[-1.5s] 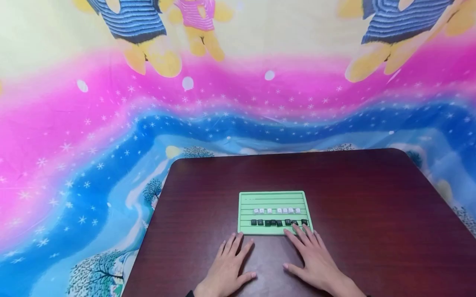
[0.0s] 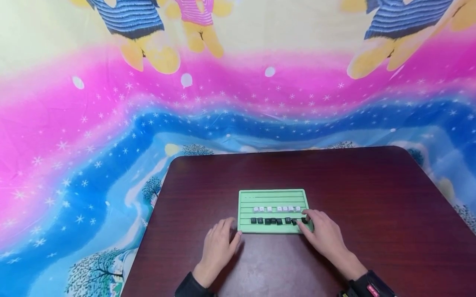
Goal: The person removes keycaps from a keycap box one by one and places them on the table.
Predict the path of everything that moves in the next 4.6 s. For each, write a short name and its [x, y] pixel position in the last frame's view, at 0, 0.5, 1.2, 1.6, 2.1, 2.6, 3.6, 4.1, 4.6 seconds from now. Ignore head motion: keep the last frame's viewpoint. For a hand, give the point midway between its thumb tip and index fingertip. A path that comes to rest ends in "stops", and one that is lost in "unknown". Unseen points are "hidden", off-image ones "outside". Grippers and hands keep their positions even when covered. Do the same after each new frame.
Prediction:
left hand: [239, 227] [239, 222] [238, 220] [239, 217] [240, 216] [241, 214] stops
right hand: [303, 219] [307, 213] [311, 208] [310, 206] [308, 205] [303, 205] [300, 205] stops

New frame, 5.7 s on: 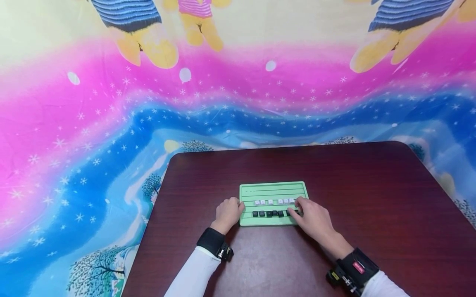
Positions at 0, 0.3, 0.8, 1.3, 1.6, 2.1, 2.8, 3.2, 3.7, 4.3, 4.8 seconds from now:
black keycap: [305, 214] [305, 214] [305, 214] [305, 214] [306, 211] [307, 211] [306, 208] [301, 210] [289, 216] [277, 221] [267, 226]
right hand: [295, 210] [297, 212] [303, 213] [306, 211] [306, 213] [307, 213] [305, 211] [301, 213] [288, 219] [276, 225] [266, 229]

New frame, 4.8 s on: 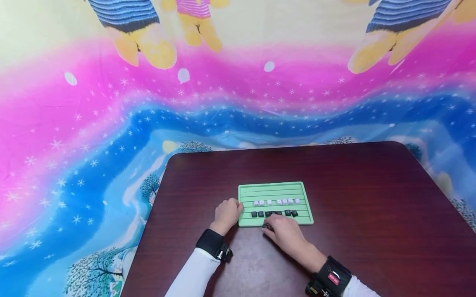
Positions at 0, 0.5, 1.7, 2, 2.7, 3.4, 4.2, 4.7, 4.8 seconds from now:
black keycap: [266, 226] [258, 231] [247, 236] stops
right hand: [265, 229] [257, 234] [248, 240] [247, 239] [246, 238] [252, 230] [264, 223] [272, 222] [274, 222]

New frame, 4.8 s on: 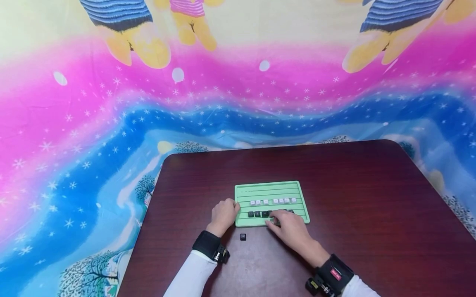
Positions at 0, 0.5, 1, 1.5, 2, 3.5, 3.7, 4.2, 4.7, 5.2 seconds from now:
black keycap: [291, 211] [291, 211] [291, 211] [291, 211] [291, 211] [291, 212] [291, 212] [292, 209] [288, 209] [281, 213]
right hand: [270, 222] [277, 217] [282, 215] [287, 209] [291, 210] [293, 214] [293, 214] [294, 210] [289, 211] [281, 215]

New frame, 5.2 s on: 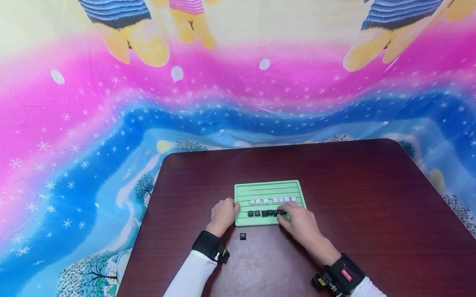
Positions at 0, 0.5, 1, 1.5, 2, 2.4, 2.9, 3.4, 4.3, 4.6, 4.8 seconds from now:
black keycap: [281, 212] [270, 217] [263, 223] [256, 229] [252, 233] [251, 235] stops
right hand: [281, 214] [272, 219] [264, 225] [257, 231] [253, 234] [251, 236] [250, 237] [251, 237] [251, 236] [252, 234] [254, 231]

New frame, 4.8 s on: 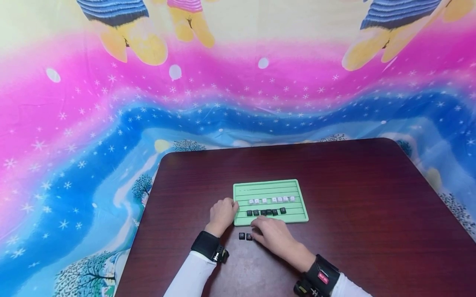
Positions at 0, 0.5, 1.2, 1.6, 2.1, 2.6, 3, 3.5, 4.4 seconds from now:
right hand: [254, 231] [259, 228] [265, 222] [270, 220] [278, 216] [283, 212] stops

